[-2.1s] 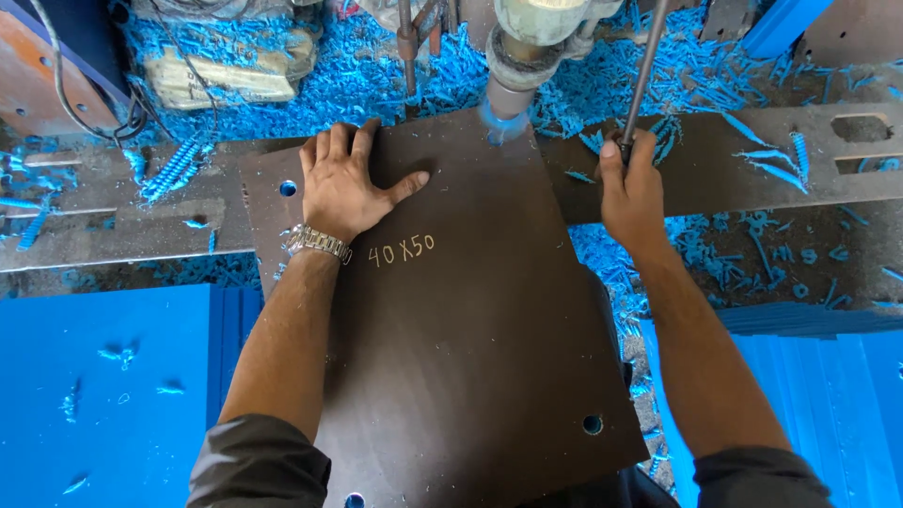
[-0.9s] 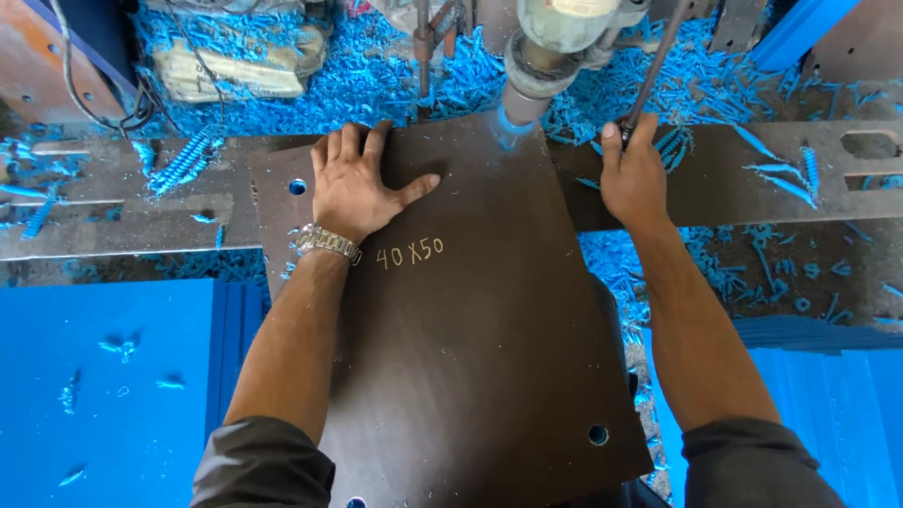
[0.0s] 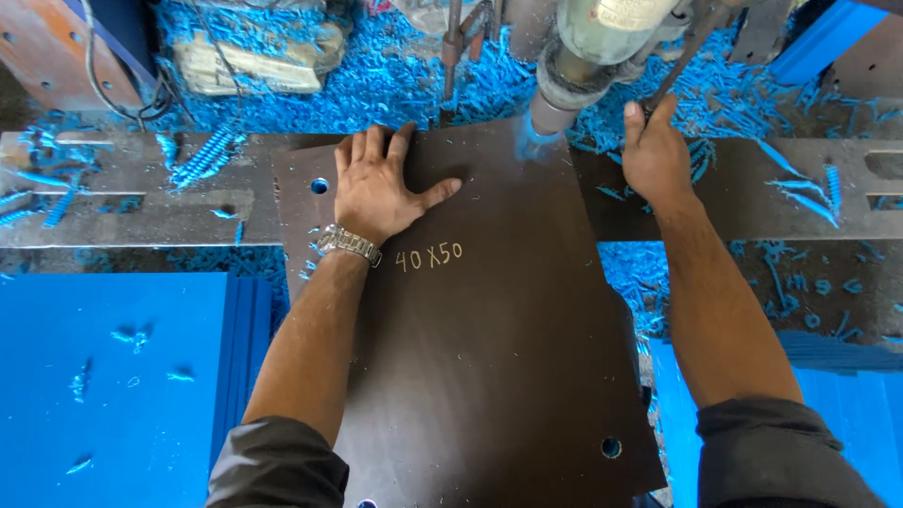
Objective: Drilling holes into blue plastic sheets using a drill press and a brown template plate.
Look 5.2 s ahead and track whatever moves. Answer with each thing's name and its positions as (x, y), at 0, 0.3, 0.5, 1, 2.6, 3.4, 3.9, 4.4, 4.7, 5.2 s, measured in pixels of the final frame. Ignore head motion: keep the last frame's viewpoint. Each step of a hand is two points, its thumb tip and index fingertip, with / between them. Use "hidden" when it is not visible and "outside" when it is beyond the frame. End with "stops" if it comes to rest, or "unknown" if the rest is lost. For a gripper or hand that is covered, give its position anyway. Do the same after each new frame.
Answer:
metal drill press feed handle: (683, 59) (683, 57) (686, 56) (683, 53) hidden hidden hidden (679, 97) (676, 95) (679, 81)
right hand: (633, 113)/(675, 100) (633, 100)/(674, 88) (629, 92)/(678, 77) (632, 96)/(679, 59) unknown

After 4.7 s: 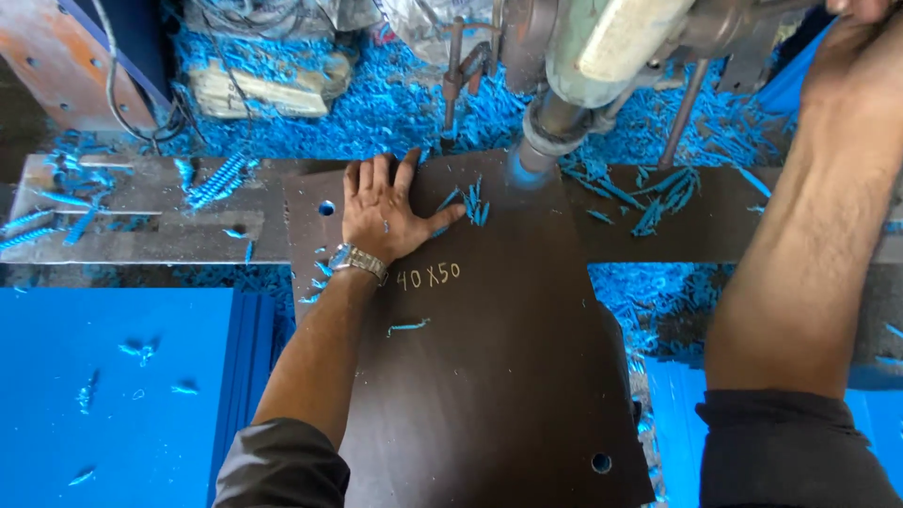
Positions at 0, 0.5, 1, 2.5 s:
brown template plate marked 40x50: (461, 346) (456, 344) (451, 353) (441, 342)
metal drill press feed handle: (684, 110) (683, 101) (711, 129) (706, 123)
left hand: (459, 215)/(408, 147) (460, 210)/(408, 136) (462, 220)/(418, 146) (372, 240)/(297, 200)
right hand: outside/(882, 20) outside/(872, 98) outside/(876, 79) (659, 364)/(666, 339)

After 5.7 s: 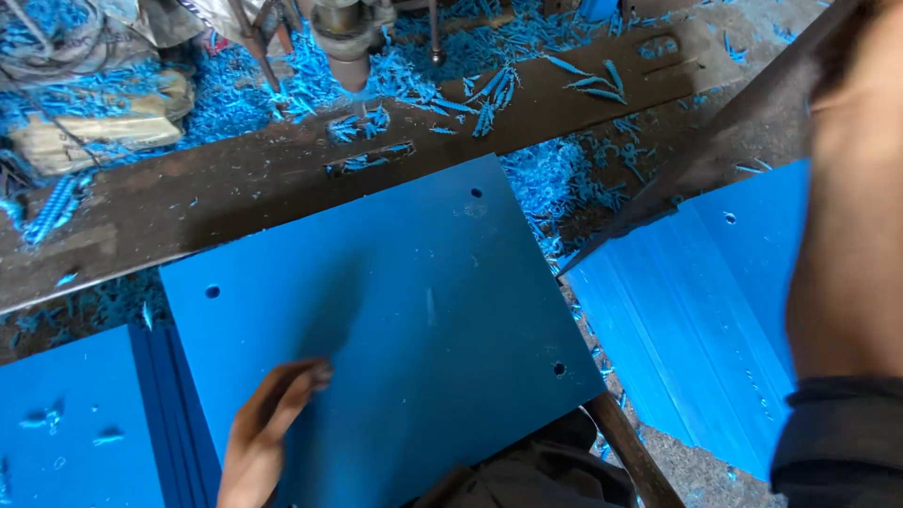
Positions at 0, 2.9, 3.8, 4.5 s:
brown template plate marked 40x50: (734, 134) (593, 187) stops
blue plastic sheet with corner holes: (388, 346) (663, 396) (854, 404) outside
left hand: (306, 378)/(325, 364) (463, 297)/(477, 268) (629, 274)/(627, 276) (634, 319)/(640, 326)
right hand: (894, 18)/(891, 42) outside (718, 487)/(788, 465) (779, 384)/(840, 368)

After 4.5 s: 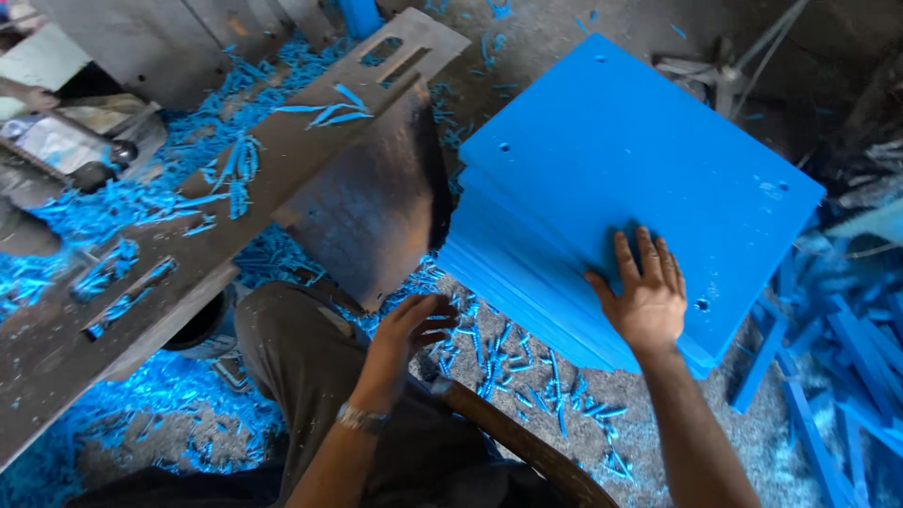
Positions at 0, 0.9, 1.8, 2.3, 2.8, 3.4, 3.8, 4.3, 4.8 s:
blue plastic sheet with corner holes: (646, 198) (627, 189) (609, 187) (612, 184) (116, 468) stops
left hand: (426, 301)/(445, 299) (386, 292)/(406, 291) (364, 296)/(381, 295) (357, 295)/(376, 293) (188, 413)/(200, 396) outside outside outside outside
right hand: (589, 272)/(618, 231) (654, 296)/(698, 291) (669, 323)/(713, 300) (667, 309)/(714, 286) (350, 363)/(343, 332) outside outside outside outside

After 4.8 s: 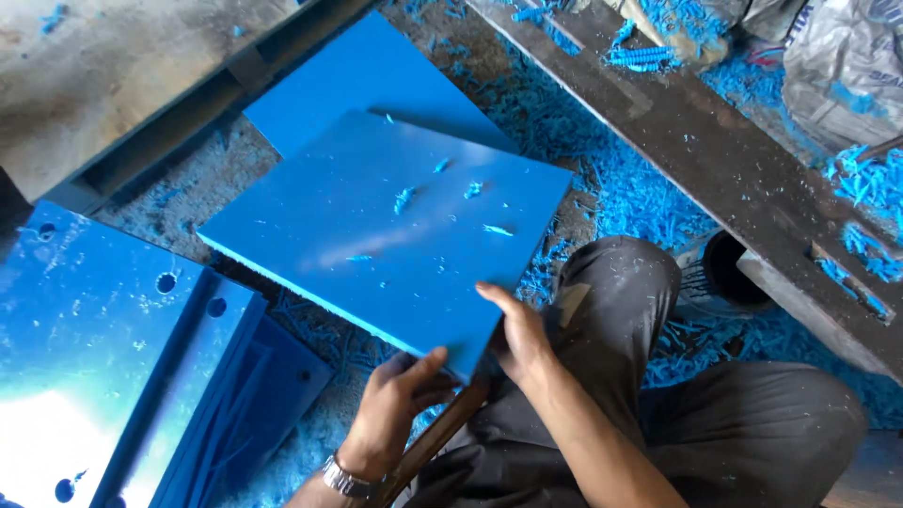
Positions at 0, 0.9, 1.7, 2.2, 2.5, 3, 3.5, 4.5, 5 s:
brown template plate marked 40x50: (875, 473) (875, 473) (875, 473) (875, 473) (875, 473) (875, 473) (875, 473) (875, 473) outside
plain blue plastic sheet: (395, 237) (524, 345) (658, 415) (725, 435) (800, 453) (758, 442) (762, 427) (728, 417) (734, 423)
left hand: (428, 348)/(442, 351) (371, 264)/(365, 279) (492, 285)/(463, 307) (715, 284)/(702, 217) outside (727, 324)/(721, 295) outside (591, 242)/(558, 227) (703, 320)/(702, 268)
right hand: (483, 287)/(473, 285) (650, 409)/(616, 397) outside outside (812, 461)/(859, 453) (809, 507)/(843, 487) outside outside/(882, 487) outside

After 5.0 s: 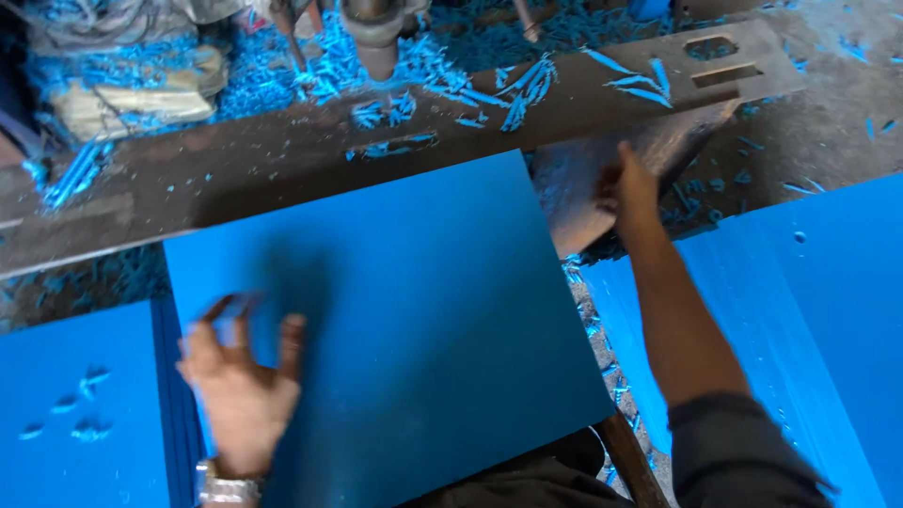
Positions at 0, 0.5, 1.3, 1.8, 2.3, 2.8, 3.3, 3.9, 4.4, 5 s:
brown template plate marked 40x50: (621, 172) (615, 181) (698, 222) (821, 282) (528, 317) (370, 396) (354, 393) (343, 392) (338, 384) (397, 349)
left hand: (286, 317)/(237, 294) (454, 327)/(435, 293) (469, 270)/(460, 251) (616, 272)/(647, 284) (269, 349)/(291, 350) (173, 412)/(214, 399) (175, 425)/(207, 408) (207, 412)/(216, 422) (205, 413)/(214, 430) (140, 454)/(155, 465)
right hand: (619, 146)/(598, 174) (648, 137)/(646, 146) unknown

